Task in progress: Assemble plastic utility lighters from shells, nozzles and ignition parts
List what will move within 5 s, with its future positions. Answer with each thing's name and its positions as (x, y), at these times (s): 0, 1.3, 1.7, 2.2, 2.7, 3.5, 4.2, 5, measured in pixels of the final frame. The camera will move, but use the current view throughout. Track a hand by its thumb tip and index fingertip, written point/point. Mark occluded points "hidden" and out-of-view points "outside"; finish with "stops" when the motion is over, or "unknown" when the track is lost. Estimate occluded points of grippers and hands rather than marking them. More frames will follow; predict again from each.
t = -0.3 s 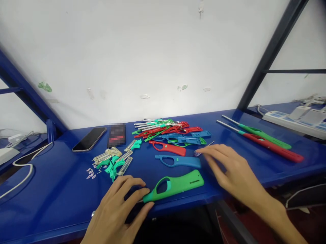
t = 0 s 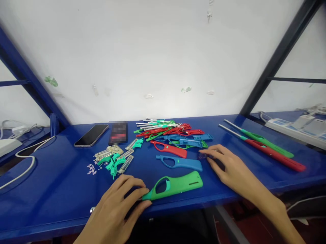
green utility lighter with metal nozzle: (157, 192) (144, 188) (150, 193) (148, 190) (149, 189) (148, 187) (148, 187) (147, 185)
small purple-handled screwdriver: (212, 159) (246, 161) (218, 171) (212, 165) (200, 171) (200, 167) (201, 164) (198, 163)
left hand: (146, 198)/(150, 196) (137, 198)/(142, 183) (137, 204)/(140, 189) (134, 204)/(140, 190) (136, 202)/(144, 186) (135, 202)/(143, 187) (136, 201)/(142, 187) (136, 200)/(143, 185)
right hand: (208, 158)/(199, 153) (245, 156)/(258, 144) (223, 169)/(230, 154) (213, 164)/(218, 148) (193, 170)/(199, 170) (211, 163)/(200, 160) (199, 159)/(202, 159) (204, 165)/(191, 155)

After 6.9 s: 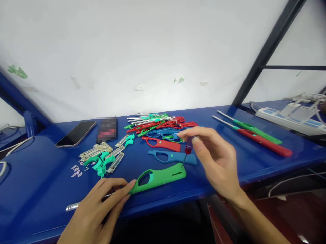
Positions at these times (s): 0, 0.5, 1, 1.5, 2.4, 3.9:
small purple-handled screwdriver: (188, 149) (189, 151) (190, 156) (192, 157) (188, 146) (200, 145)
right hand: (192, 139)/(184, 134) (189, 142)/(189, 141) (189, 145)/(192, 143) (192, 145)/(200, 142) (192, 148)/(192, 128) (207, 137)/(209, 120)

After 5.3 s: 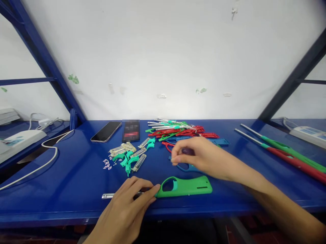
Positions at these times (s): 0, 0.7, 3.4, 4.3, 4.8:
green utility lighter with metal nozzle: (165, 189) (164, 190) hidden hidden (166, 182)
small purple-handled screwdriver: (187, 151) (152, 135) hidden hidden (230, 196)
right hand: (173, 159)/(174, 166) (142, 139)/(143, 143) unknown

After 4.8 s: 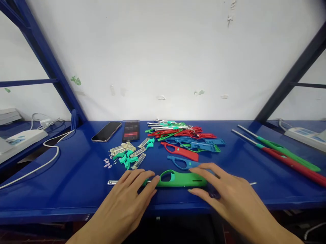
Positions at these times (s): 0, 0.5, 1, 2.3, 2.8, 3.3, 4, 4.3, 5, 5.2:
green utility lighter with metal nozzle: (164, 180) (165, 180) (164, 184) (166, 179) (166, 182) (165, 178) (165, 178) (164, 177) (163, 177) (159, 175)
small purple-handled screwdriver: (224, 192) (223, 199) (225, 199) (218, 195) (222, 195) (220, 194) (219, 195) stops
left hand: (148, 187)/(160, 177) (158, 188)/(169, 177) (158, 183)/(164, 181) (157, 187)/(166, 183) unknown
right hand: (195, 188)/(190, 173) (202, 186)/(201, 181) (199, 189)/(203, 181) (198, 193)/(198, 182) (198, 186)/(197, 181) (195, 191)/(197, 180) (205, 192)/(196, 178) (201, 192)/(197, 178) (203, 192)/(198, 182) (198, 195)/(201, 186)

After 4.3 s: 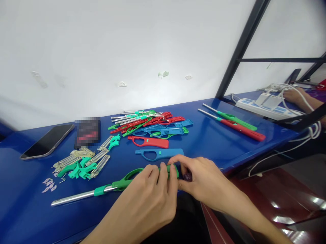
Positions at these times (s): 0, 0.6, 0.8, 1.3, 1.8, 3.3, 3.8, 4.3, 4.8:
green utility lighter with metal nozzle: (129, 180) (127, 180) (123, 179) (121, 177) (121, 168) (127, 186) (128, 185) (132, 182) (137, 182)
small purple-handled screwdriver: (187, 176) (186, 178) (187, 178) (189, 177) (189, 177) (193, 163) (185, 175) (181, 166) (184, 157)
green lighter shell half: hidden hidden hidden (156, 179) (155, 180) (168, 126) stops
clear plastic fuel tank: hidden hidden hidden (134, 207) (135, 179) (152, 193) (157, 176) (155, 170) (160, 163)
left hand: (162, 184)/(173, 167) (165, 181)/(175, 165) (159, 174)/(173, 165) (147, 164)/(164, 158) (125, 158)/(142, 148) (119, 185)/(136, 176) (126, 183)/(136, 176) (140, 172)/(146, 165) (142, 171)/(150, 174)
right hand: (172, 179)/(168, 167) (174, 179)/(169, 170) (170, 183)/(172, 173) (167, 185)/(168, 171) (168, 185)/(168, 171) (162, 171)/(177, 162) (160, 177)/(168, 181) (159, 166)/(167, 173) (163, 151)/(167, 161)

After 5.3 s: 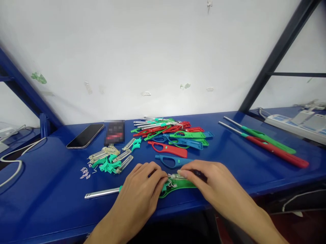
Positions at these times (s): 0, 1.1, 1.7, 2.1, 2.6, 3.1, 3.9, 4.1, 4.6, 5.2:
green utility lighter with metal nozzle: (157, 186) (154, 184) (153, 182) (153, 183) (153, 182) (146, 187) (146, 187) (146, 187) (146, 187) (151, 185)
small purple-handled screwdriver: (202, 176) (211, 175) (204, 180) (207, 183) (207, 184) (207, 174) (208, 188) (209, 192) (210, 202) (202, 193)
clear plastic fuel tank: (180, 176) (186, 171) (179, 180) (180, 182) (179, 181) (178, 169) (120, 148) (117, 149) stops
left hand: (163, 176)/(168, 180) (159, 174)/(167, 165) (165, 179)/(174, 177) (163, 182)/(172, 186) (161, 185)/(170, 190) (119, 173)/(125, 176) (81, 169)/(89, 166) (84, 170)/(90, 168) (95, 173)/(105, 167) (147, 178)/(153, 181)
right hand: (181, 170)/(178, 174) (188, 165)/(184, 172) (181, 174)/(177, 179) (184, 176)/(179, 181) (183, 176)/(178, 179) (183, 170)/(179, 168) (118, 150)/(121, 142) (116, 143)/(126, 143) (180, 188)/(179, 191) (178, 187)/(188, 197)

